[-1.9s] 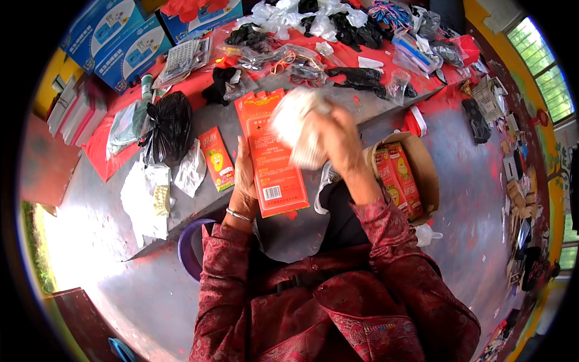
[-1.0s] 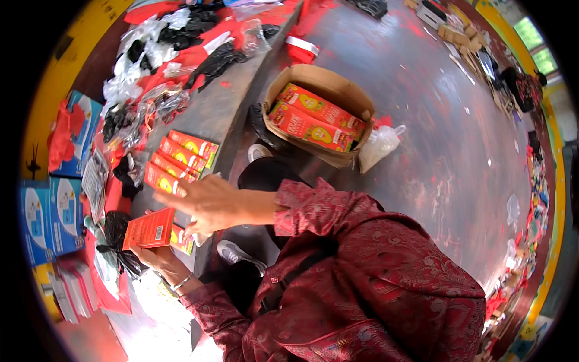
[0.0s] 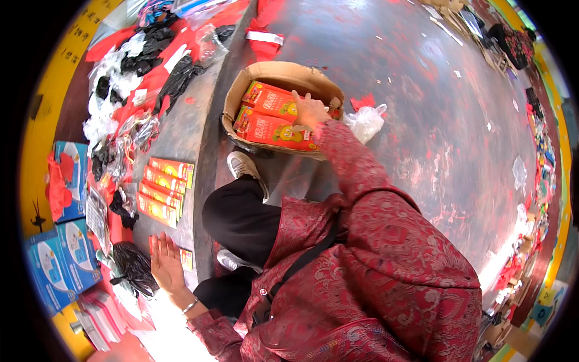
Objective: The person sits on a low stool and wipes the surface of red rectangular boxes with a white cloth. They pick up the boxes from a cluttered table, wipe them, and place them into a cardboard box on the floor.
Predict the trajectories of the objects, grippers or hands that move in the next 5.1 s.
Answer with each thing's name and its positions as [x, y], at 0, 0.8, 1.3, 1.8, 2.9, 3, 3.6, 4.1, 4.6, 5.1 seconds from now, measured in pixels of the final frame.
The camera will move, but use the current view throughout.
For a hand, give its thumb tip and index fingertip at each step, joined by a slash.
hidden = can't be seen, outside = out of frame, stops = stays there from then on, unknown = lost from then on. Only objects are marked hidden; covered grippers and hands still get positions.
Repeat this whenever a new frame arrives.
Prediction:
white cloth: [301, 128] [292, 122] [295, 119] [197, 131] [203, 251] [205, 251] [152, 214] [154, 212] [156, 210] [184, 266]
red rectangular box: [284, 106] [280, 103] [267, 102] hidden [268, 113] stops
red rectangular box: [186, 260] [186, 260] [186, 260] [186, 260] [175, 247] [177, 249] [122, 201] [123, 215] [124, 220] [141, 260]
left hand: [153, 252]/[154, 235] [167, 242]/[169, 232] [181, 236]/[184, 227] [230, 239]/[226, 231] [259, 235]/[249, 220] [259, 237]/[249, 222] [247, 244]/[242, 239] [241, 243]/[239, 241] [182, 249]/[180, 246] [123, 286]/[121, 247]
right hand: [294, 125]/[297, 93] [283, 120]/[287, 85] [284, 117]/[283, 94] [182, 127]/[189, 125] [193, 259]/[192, 246] [195, 258]/[194, 244] [147, 209]/[137, 207] [147, 209]/[140, 206] [146, 201]/[141, 204] [159, 253]/[162, 253]

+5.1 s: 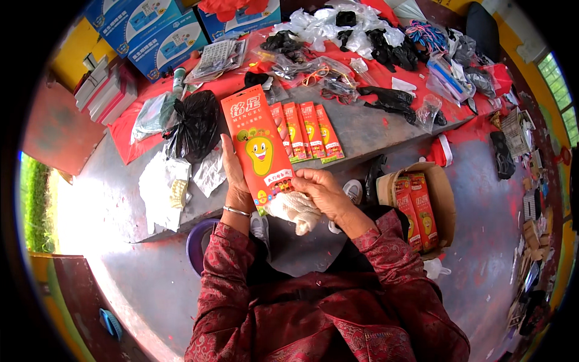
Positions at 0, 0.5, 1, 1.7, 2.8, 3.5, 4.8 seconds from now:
white cloth: [295, 210] [274, 182] [328, 115] [258, 177] [310, 121] hidden [339, 159]
red rectangular box: [259, 148] [295, 158] [306, 186] [279, 168] [298, 179] [309, 162] [296, 177]
left hand: [223, 134]/[268, 117] [264, 139]/[298, 136] [288, 154]/[324, 161] [254, 150]/[289, 146] [279, 158]/[306, 156] [305, 175]/[285, 140] [281, 171]/[300, 154]
right hand: [296, 176]/[290, 177] [283, 176]/[287, 173] [329, 119]/[333, 117] [265, 184]/[268, 181] [324, 121]/[328, 121] [311, 140]/[319, 141] [329, 147]/[328, 151]

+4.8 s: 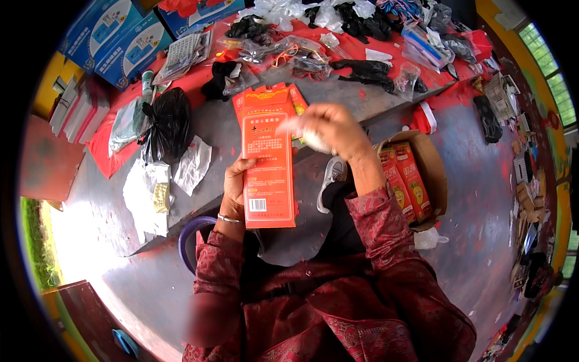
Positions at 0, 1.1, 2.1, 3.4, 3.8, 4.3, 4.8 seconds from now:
white cloth: [312, 138] [281, 189] [266, 144] [280, 186] [267, 190] [294, 148] [284, 185]
red rectangular box: [269, 163] [244, 146] [279, 167] [240, 144] [217, 142] [227, 133] [187, 138]
left hand: [253, 159]/[272, 138] [214, 138]/[239, 127] [245, 147]/[272, 141] [216, 137]/[223, 128] [199, 140]/[197, 130] [202, 137]/[228, 123] [176, 148]/[182, 133]
right hand: [299, 126]/[299, 131] [280, 177]/[284, 175] [283, 109]/[280, 110] [261, 154]/[268, 166] [255, 163]/[255, 167] [259, 166]/[263, 150] [275, 148]/[270, 171]

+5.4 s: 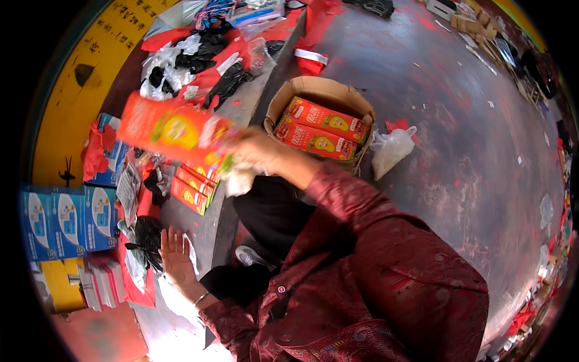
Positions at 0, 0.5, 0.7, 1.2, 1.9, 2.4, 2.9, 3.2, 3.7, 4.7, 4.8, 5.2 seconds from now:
white cloth: [241, 179] [356, 148] [356, 151] [342, 136] [321, 117] [206, 189] [214, 188] [214, 200] [209, 204] [191, 218] [192, 225] [140, 188]
red rectangular box: [176, 131] [318, 114] stops
red rectangular box: [188, 195] [188, 195] [188, 195] [188, 195] [188, 195] [188, 195] [188, 195] [191, 198] [152, 161] [152, 231] [153, 239] [158, 241]
left hand: [158, 250]/[163, 229] [178, 239]/[181, 224] [180, 241]/[185, 229] [179, 231]/[184, 221] [214, 205]/[220, 198] [241, 219]/[242, 211] [244, 222]/[245, 215] [253, 225]/[253, 222] [253, 224]/[252, 221] [137, 240]/[142, 214] [137, 244]/[141, 218] [136, 246]/[145, 214]
right hand: [224, 147]/[218, 148] [342, 123]/[350, 129] [342, 128]/[349, 129] [319, 135]/[320, 127] [300, 113]/[309, 103] [190, 193]/[197, 183] [199, 187]/[201, 181] [200, 198]/[201, 186] [180, 156]/[177, 152] [169, 214]/[166, 216] [170, 224]/[168, 225] [128, 169]/[132, 170]

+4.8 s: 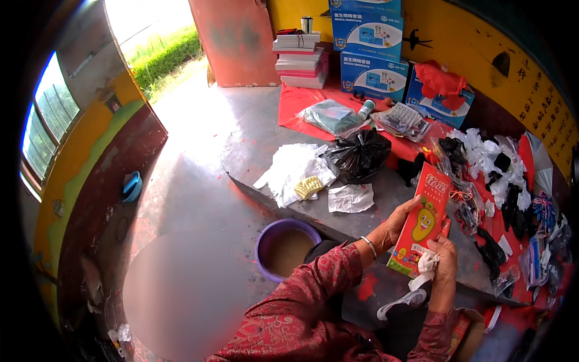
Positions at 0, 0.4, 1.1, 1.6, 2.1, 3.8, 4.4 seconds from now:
white cloth: [424, 269] [482, 237] [413, 270] [426, 271] [474, 251] [478, 247] [431, 274]
red rectangular box: [422, 220] [426, 234] [417, 217] [424, 218] [434, 210] [447, 234] [441, 223]
left hand: [419, 193]/[441, 204] [423, 198]/[447, 216] [410, 184]/[429, 193] [407, 185]/[427, 191] [429, 217]/[435, 215] [433, 238]/[438, 237] [433, 221]/[440, 224]
right hand: [429, 241]/[426, 233] [503, 234]/[497, 230] [423, 276]/[419, 274] [434, 248]/[429, 249] [477, 248]/[474, 245] [489, 237]/[490, 232] [439, 270]/[445, 270]

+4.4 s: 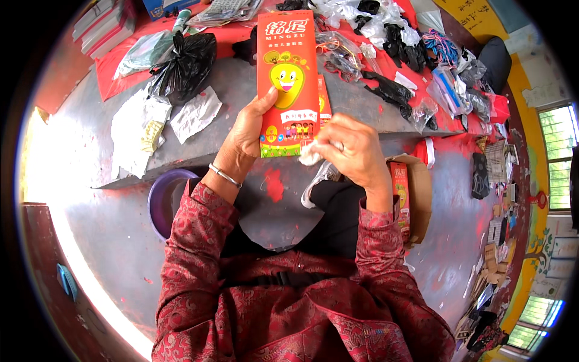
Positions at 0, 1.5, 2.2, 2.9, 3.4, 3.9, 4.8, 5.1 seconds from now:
white cloth: [311, 153] [310, 172] [293, 179] [295, 179] [293, 179] [294, 175] [303, 181] [307, 184]
red rectangular box: [288, 83] [272, 72] [281, 74] [282, 73] [277, 72] [280, 72] [264, 89] [270, 89]
left hand: [274, 87]/[293, 85] [249, 73]/[282, 72] [263, 78]/[292, 76] [267, 80]/[294, 77] [263, 84]/[286, 76] [267, 83]/[290, 79] [242, 73]/[280, 67] [227, 73]/[296, 69]
right hand: [320, 143]/[329, 140] [324, 137]/[306, 134] [303, 139]/[293, 140] [308, 138]/[295, 139] [302, 136]/[292, 138] [301, 137]/[291, 136] [288, 153]/[295, 147] [298, 166]/[306, 150]

